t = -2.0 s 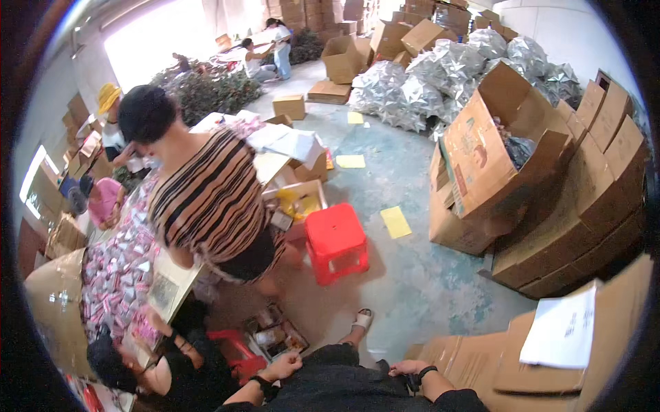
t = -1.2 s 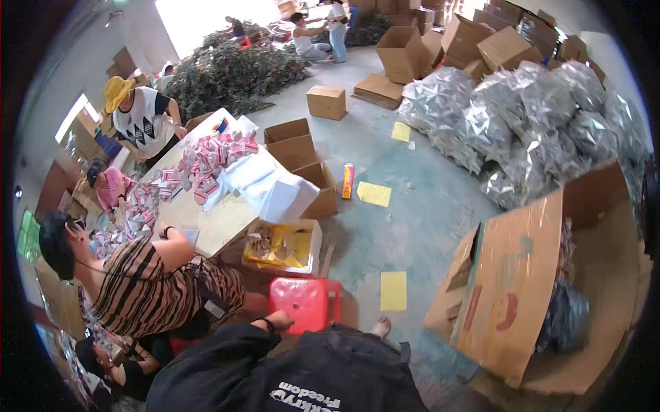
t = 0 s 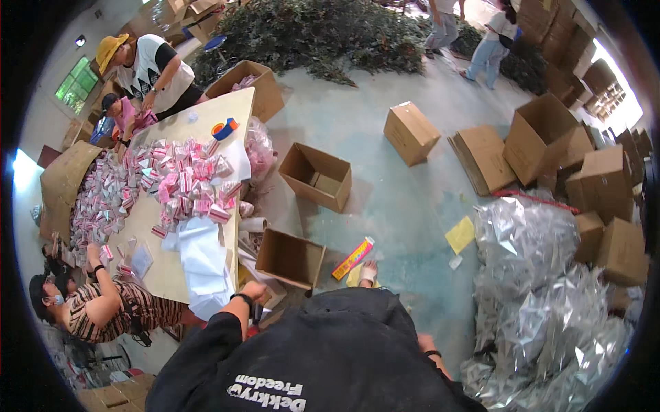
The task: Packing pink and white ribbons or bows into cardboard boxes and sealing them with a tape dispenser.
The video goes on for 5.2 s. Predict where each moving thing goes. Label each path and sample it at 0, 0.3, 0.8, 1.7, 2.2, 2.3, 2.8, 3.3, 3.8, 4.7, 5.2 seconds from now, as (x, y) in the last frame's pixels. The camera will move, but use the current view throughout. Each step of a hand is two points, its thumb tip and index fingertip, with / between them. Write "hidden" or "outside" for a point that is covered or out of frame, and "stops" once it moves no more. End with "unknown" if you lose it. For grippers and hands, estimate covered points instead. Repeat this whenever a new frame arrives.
open cardboard box: (316, 177) (316, 177) (316, 177) (325, 163) (343, 124) (354, 107) (343, 59) (244, 13) (219, 76) (207, 86) (207, 86)
bunch of pink cake ornaments: hidden hidden hidden hidden hidden hidden hidden hidden (206, 202) (206, 202) (194, 197)
left hand: (264, 288)/(264, 294) (271, 272)/(274, 275) (322, 206)/(324, 214) (333, 187)/(333, 193) (336, 128)/(331, 136) (344, 112)/(340, 121) (347, 33)/(345, 38) (298, 6)/outside (246, 70)/(230, 64) (218, 216)/(204, 231) (186, 204)/(187, 211)
right hand: (412, 334)/(413, 336) (450, 244)/(449, 248) (436, 174)/(437, 179) (476, 161)/(479, 166) (399, 138)/(400, 145) (413, 146)/(415, 154) (409, 74)/(395, 84) (287, 54)/(278, 70) (267, 86)/(259, 100) (280, 126)/(287, 126) (228, 128)/(230, 130)

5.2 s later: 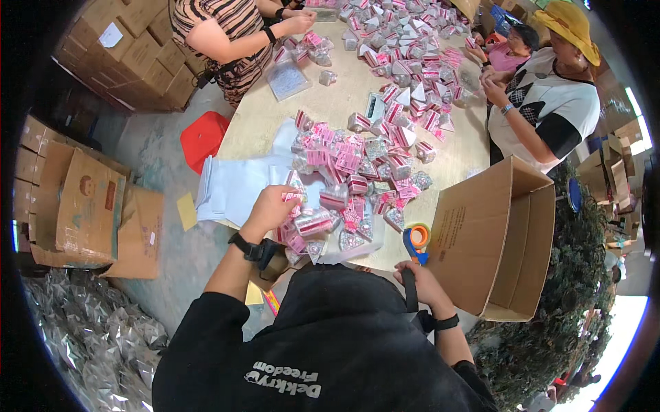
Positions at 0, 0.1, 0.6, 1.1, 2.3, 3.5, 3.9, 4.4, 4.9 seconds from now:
open cardboard box: (491, 239) (491, 239) (491, 239) (491, 239) (491, 239) (491, 239) (491, 249) (495, 243) (486, 266)
bunch of pink cake ornaments: (305, 214) (305, 213) (418, 138) (567, 167) (561, 275) (476, 274) stops
bunch of pink cake ornaments: hidden hidden hidden hidden hidden (349, 169) (334, 157) (390, 136) (583, 224)
left hand: (298, 200)/(297, 194) (303, 199)/(303, 191) (432, 126)/(428, 74) (605, 149)/(603, 110) (564, 274)/(577, 242) (362, 228)/(356, 205) (335, 169)/(331, 154) (377, 123)/(378, 108) (589, 190)/(599, 189)
right hand: (396, 274)/(400, 270) (393, 270)/(397, 263) (372, 203)/(381, 177) (511, 211)/(497, 211) (622, 239)/(615, 225) (523, 284)/(527, 270) (524, 293)/(549, 287) (528, 286)/(548, 275) (524, 284)/(548, 274)

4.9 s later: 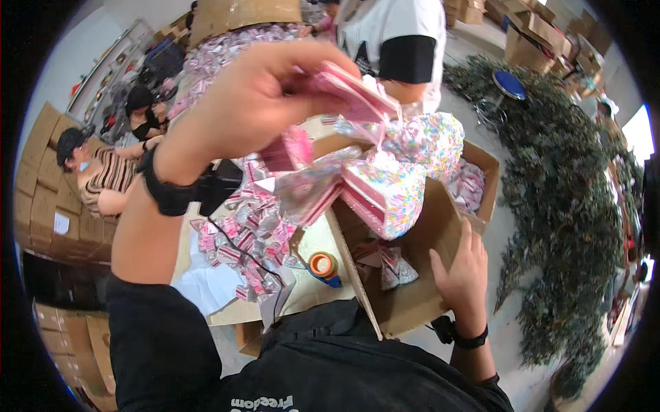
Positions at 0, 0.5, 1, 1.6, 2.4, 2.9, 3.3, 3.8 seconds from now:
open cardboard box: (397, 252) (387, 234) (382, 227) (378, 226) (389, 228) (383, 229) (383, 228) (405, 250)
bunch of pink cake ornaments: (366, 160) (344, 227) (344, 227) (344, 227) hidden hidden hidden hidden
bunch of pink cake ornaments: (258, 276) (258, 276) (267, 275) (209, 260) (358, 238) (358, 238) (358, 238) hidden
bunch of pink cake ornaments: (289, 231) (289, 231) (289, 231) (289, 231) (289, 231) (285, 222) (245, 199) (279, 131)
left hand: (331, 107)/(350, 82) (321, 174)/(323, 163) (272, 273)/(253, 263) (192, 241)/(196, 235) (329, 253)/(335, 238) (289, 226)/(282, 220) (222, 183)/(227, 172) (266, 73)/(270, 53)
right hand: (438, 253)/(470, 218) (437, 256)/(460, 222) (446, 242)/(466, 212) (438, 243)/(460, 213) (492, 246)/(498, 229) (476, 239)/(481, 229) (473, 237)/(478, 226) (479, 231)/(488, 219)

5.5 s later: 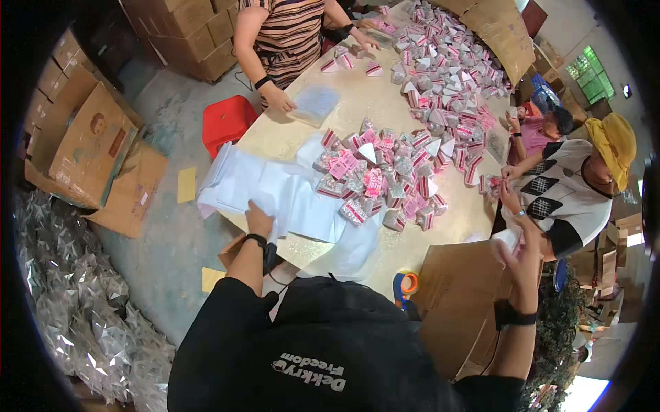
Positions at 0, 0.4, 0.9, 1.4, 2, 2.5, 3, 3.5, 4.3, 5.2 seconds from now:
white tissue paper sheet: (263, 194) (272, 190) (302, 199) (423, 267) (456, 259) (536, 337) (531, 299) (517, 335) outside outside
left hand: (272, 216)/(250, 200) (287, 218)/(271, 208) (277, 200)/(274, 210) (385, 259)/(375, 256) (376, 264)/(374, 211) (315, 201)/(312, 191) (319, 185)/(317, 164) (512, 271)/(531, 251) (506, 390)/(513, 390) outside
right hand: (500, 245)/(514, 222) (529, 285)/(540, 278) (525, 311)/(538, 290) (367, 273)/(384, 246) (419, 249)/(425, 253) (548, 347)/(552, 332) (567, 379)/(572, 369) outside outside unknown

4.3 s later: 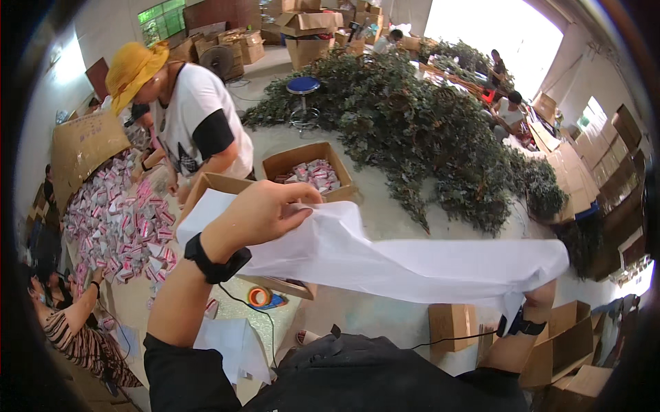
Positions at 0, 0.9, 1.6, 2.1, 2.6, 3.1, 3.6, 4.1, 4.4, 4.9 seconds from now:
white tissue paper sheet: (371, 257) (516, 277) (521, 276) (520, 267) (514, 255) (513, 305) (472, 276) (423, 286) (354, 280) (245, 213)
left hand: (308, 216)/(311, 203) (510, 211)/(519, 210) (519, 184)/(531, 181) (503, 158)/(524, 166) (504, 146)/(524, 142) (506, 275)/(541, 260) (318, 356)/(339, 279) (367, 332)/(338, 290) (258, 271)/(244, 247) (200, 182)/(200, 171)
right hand: (522, 278)/(523, 250) (594, 331)/(587, 334) (542, 247)/(537, 247) (554, 230)/(542, 225) (536, 235)/(551, 223) (512, 297)/(546, 248) (545, 252)/(542, 240) (492, 242)/(489, 229) (437, 235)/(433, 227) (319, 228)/(325, 210)

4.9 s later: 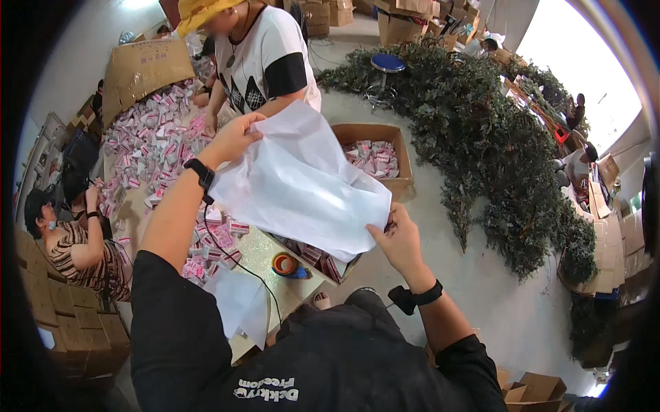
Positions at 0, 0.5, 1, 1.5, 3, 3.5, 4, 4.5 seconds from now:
open cardboard box: (315, 260) (315, 260) (315, 260) (303, 210) (289, 211) (284, 218) stops
white tissue paper sheet: (301, 183) (287, 207) (295, 209) (299, 237) (302, 224) (301, 232) stops
left hand: (262, 136)/(265, 125) (253, 169)/(259, 156) (275, 184)/(266, 163) (301, 246)/(283, 240) (275, 195)/(267, 197) (284, 256)/(287, 251) (269, 233)/(263, 231) (277, 238)/(275, 230)
right hand: (373, 226)/(385, 208) (330, 257)/(318, 232) (318, 244)/(323, 223) (316, 254)/(327, 246) (328, 251)/(335, 241) (327, 249)/(334, 237) stops

